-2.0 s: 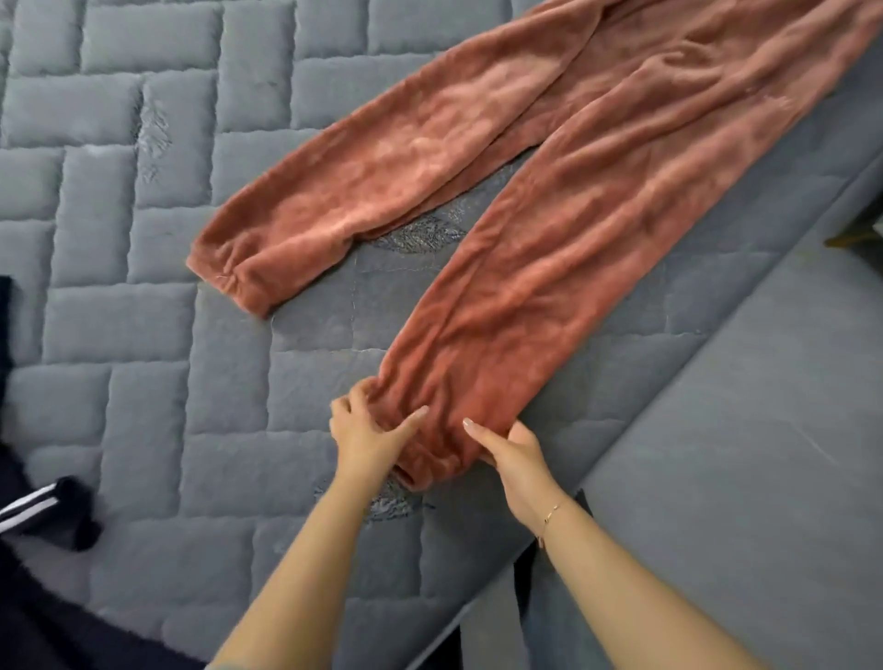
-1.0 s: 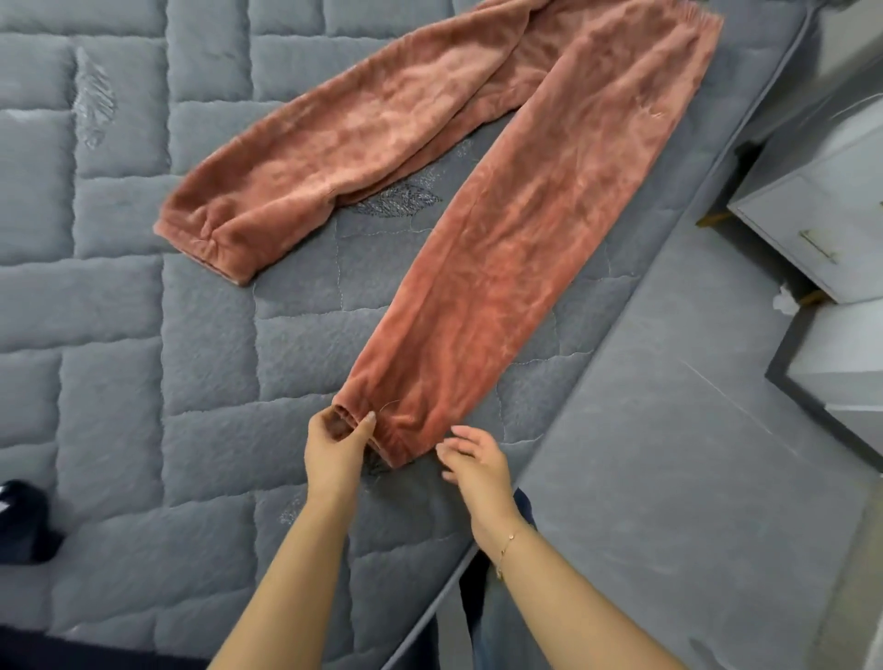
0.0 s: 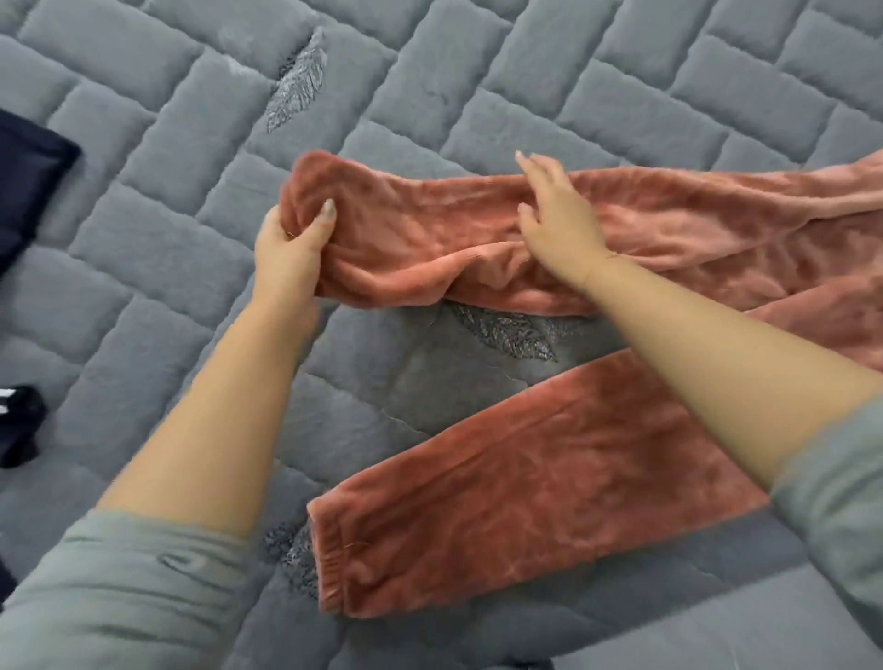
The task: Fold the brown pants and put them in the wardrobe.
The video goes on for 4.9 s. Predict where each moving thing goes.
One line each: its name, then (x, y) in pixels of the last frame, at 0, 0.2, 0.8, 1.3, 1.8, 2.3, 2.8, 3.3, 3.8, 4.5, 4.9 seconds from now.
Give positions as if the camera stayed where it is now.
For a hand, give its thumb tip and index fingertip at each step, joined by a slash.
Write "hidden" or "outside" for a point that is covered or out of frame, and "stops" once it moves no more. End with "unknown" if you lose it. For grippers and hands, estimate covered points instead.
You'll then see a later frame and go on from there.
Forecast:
reddish-brown fleece pants: (662, 228) (651, 231) (688, 421) (687, 466) (701, 490) (722, 434) (754, 372) (760, 384) outside (843, 442) (713, 445)
left hand: (332, 207)/(323, 201) (286, 205)/(276, 185) (359, 558)/(364, 519) (347, 554)/(319, 521) (380, 576)/(336, 524) (781, 499)/(780, 446) (873, 410)/(785, 313) outside outside (787, 344)/(714, 324) (836, 451)/(818, 440)
right hand: (525, 202)/(519, 154) (518, 197)/(520, 193) (596, 508)/(602, 498) (688, 515)/(691, 517) (632, 553)/(628, 540) outside outside outside outside outside outside

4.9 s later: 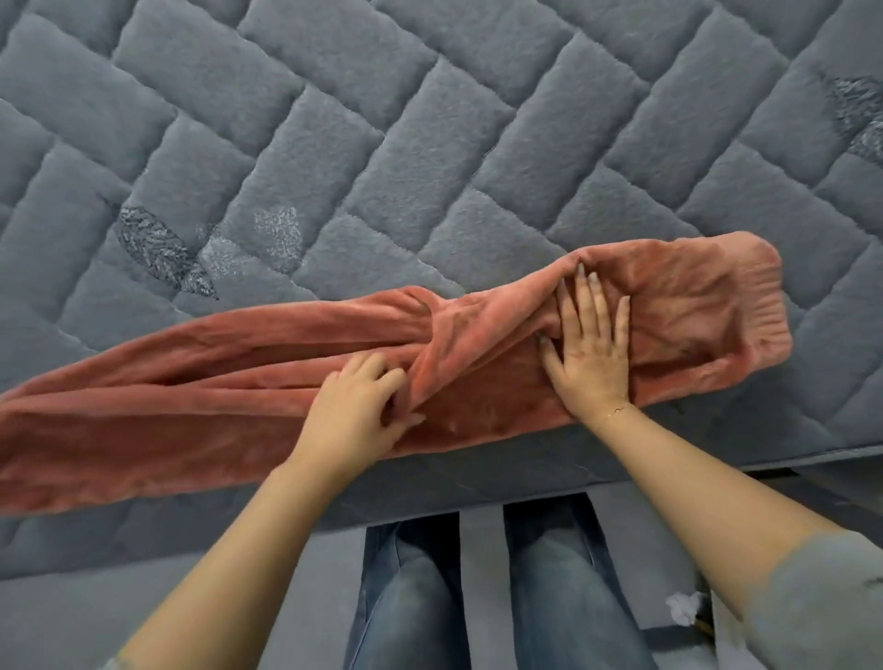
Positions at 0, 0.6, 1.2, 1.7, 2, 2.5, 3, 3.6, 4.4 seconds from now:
reddish-brown fleece pants: (304, 394) (371, 366) (373, 343) (391, 354) (430, 363) (365, 387) (282, 420) (204, 404) (188, 399)
left hand: (422, 414)/(394, 402) (463, 235)/(449, 237) (553, 333)/(546, 271) (538, 418)/(577, 353) (489, 234)/(469, 181) (481, 354)/(470, 318) (360, 338)/(363, 315) (324, 381)/(216, 354) (226, 416)/(228, 401)
right hand: (542, 333)/(567, 280) (611, 315)/(626, 265) (695, 319)/(736, 263) (738, 293)/(760, 289) (656, 327)/(674, 268) (719, 308)/(749, 289) (492, 362)/(471, 338) (398, 375)/(374, 332) (366, 355)/(358, 296)

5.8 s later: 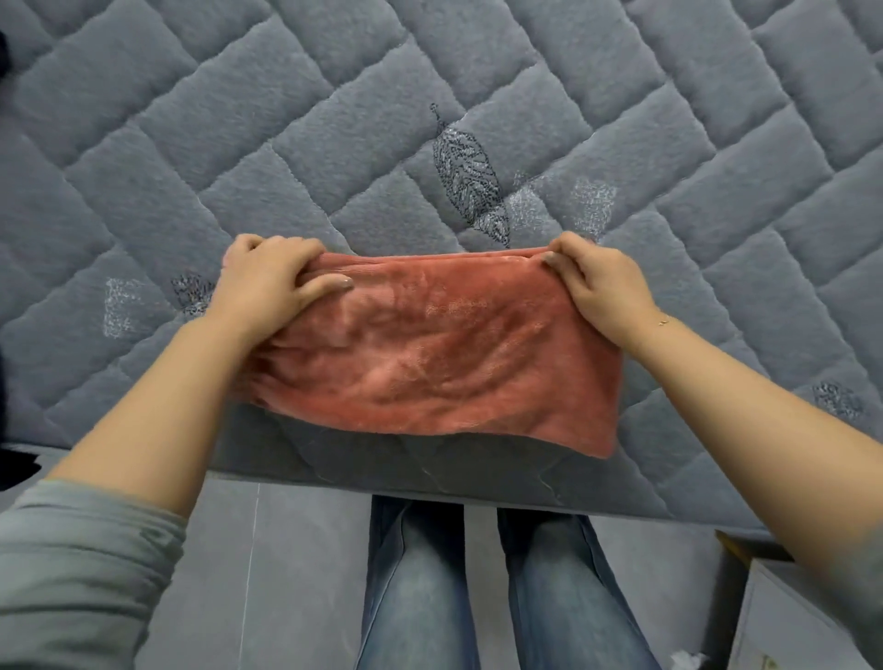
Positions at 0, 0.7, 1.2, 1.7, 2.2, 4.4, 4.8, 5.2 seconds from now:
reddish-brown fleece pants: (428, 345) (445, 340) (370, 356) (243, 312) (271, 305) hidden hidden hidden
left hand: (351, 269)/(313, 276) (477, 323)/(457, 271) (225, 299)/(290, 285) (188, 319)/(161, 278) (198, 309)/(200, 293) unknown
right hand: (547, 250)/(552, 258) (623, 319)/(582, 326) (519, 256)/(445, 285) (255, 305)/(241, 234) (252, 349)/(241, 267) unknown

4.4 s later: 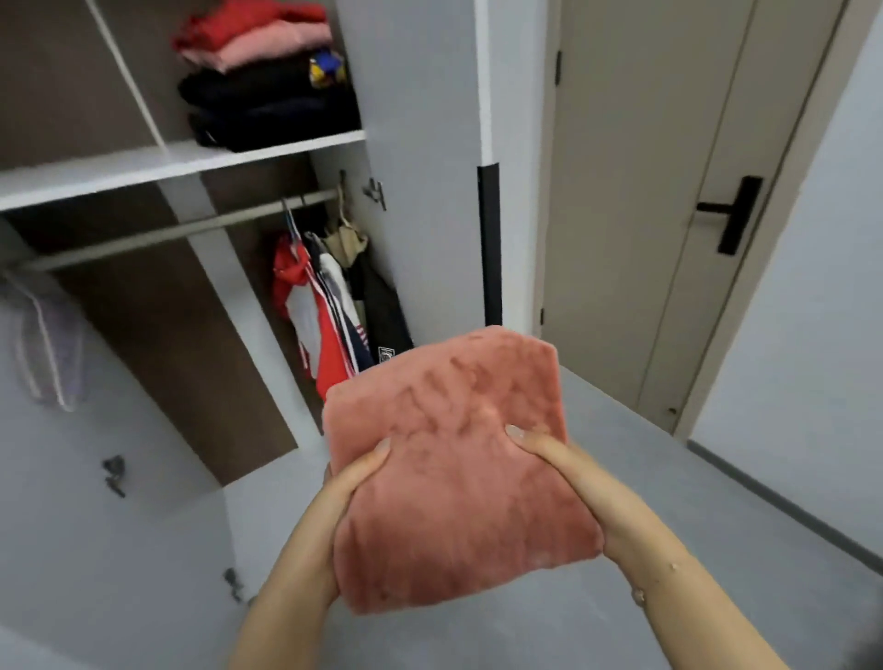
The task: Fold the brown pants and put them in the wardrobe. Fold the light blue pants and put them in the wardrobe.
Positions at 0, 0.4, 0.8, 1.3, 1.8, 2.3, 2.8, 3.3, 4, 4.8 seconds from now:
reddish-brown fleece pants: (455, 470) (297, 303) (203, 204) (122, 119) (148, 135) (160, 154) (142, 133) (84, 99) hidden hidden

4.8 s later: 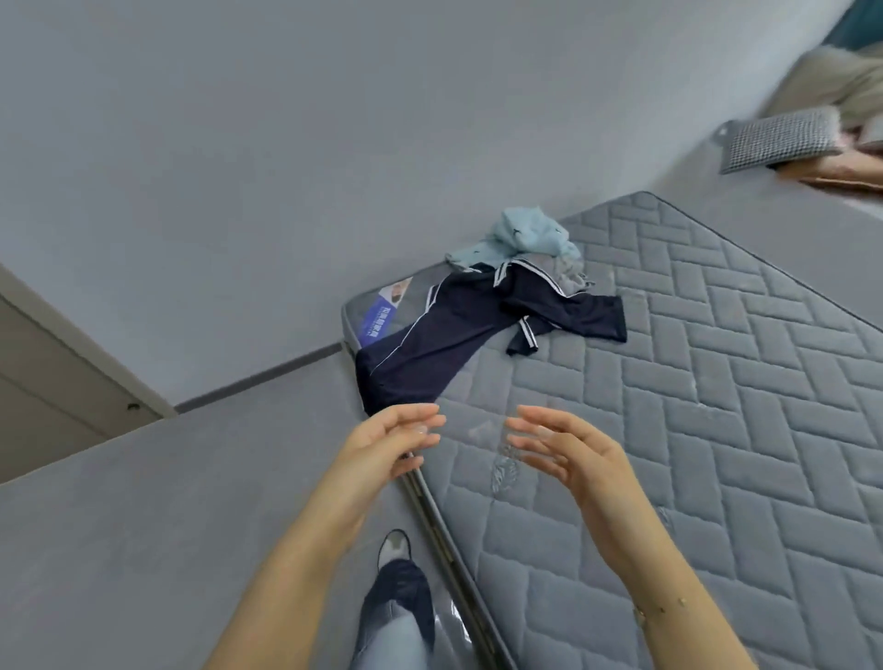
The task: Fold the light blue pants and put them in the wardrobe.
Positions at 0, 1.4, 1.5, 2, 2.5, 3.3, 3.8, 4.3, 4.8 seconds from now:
light blue patterned pants: (521, 238) (521, 238) (521, 238) (515, 240) (499, 245) (492, 336) (544, 482) (555, 504) (585, 536)
left hand: (422, 429)/(439, 409) (450, 311)/(435, 292) (450, 311)/(436, 291) (448, 317)/(435, 297) (446, 305)/(436, 293) (507, 384)/(500, 379) (580, 589)/(578, 575) (571, 596)/(570, 597) (652, 627)/(654, 620)
right hand: (535, 430)/(516, 412) (484, 264)/(487, 259) (494, 253)/(500, 242) (512, 246)/(512, 236) (492, 267)/(492, 259) (536, 462)/(531, 434) outside/(638, 659) (558, 652)/(593, 630) outside

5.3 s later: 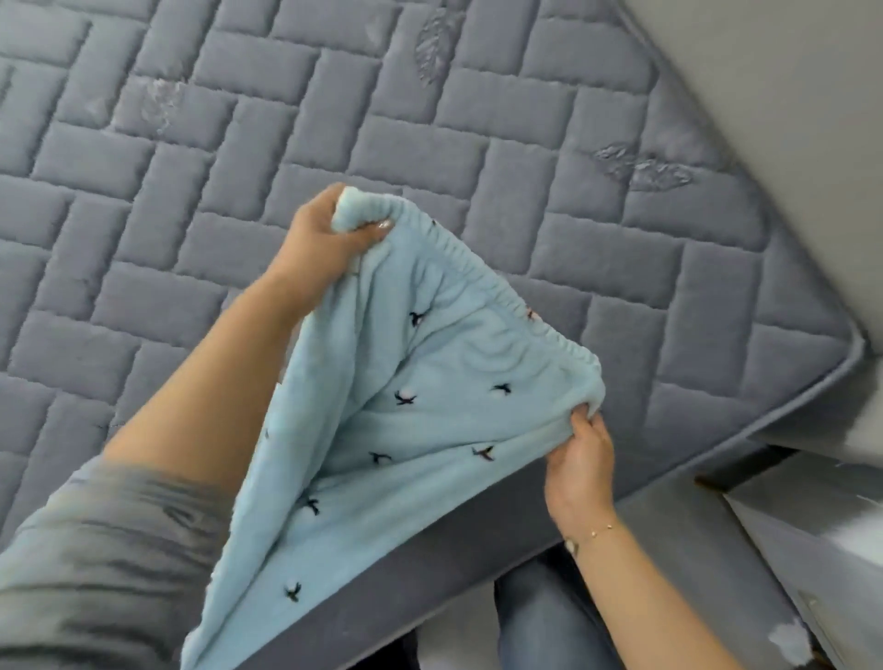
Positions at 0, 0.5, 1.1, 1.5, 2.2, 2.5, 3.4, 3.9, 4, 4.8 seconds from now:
light blue patterned pants: (359, 456) (523, 402) (376, 455) (331, 470) (332, 453) (309, 432) (31, 445) (56, 448) (81, 444) (203, 476)
left hand: (395, 225)/(379, 218) (580, 229)/(548, 177) (345, 469)/(319, 425) (219, 614)/(215, 603) (98, 442)/(85, 447) (72, 390)/(54, 402) outside outside outside (72, 650)/(77, 637)
right hand: (576, 397)/(566, 380) (698, 378)/(709, 373) (493, 473)/(533, 467) (313, 572)/(316, 560) (214, 573)/(222, 548) (144, 547)/(169, 522) outside/(4, 495) outside/(4, 520) outside/(20, 528) outside/(182, 662)

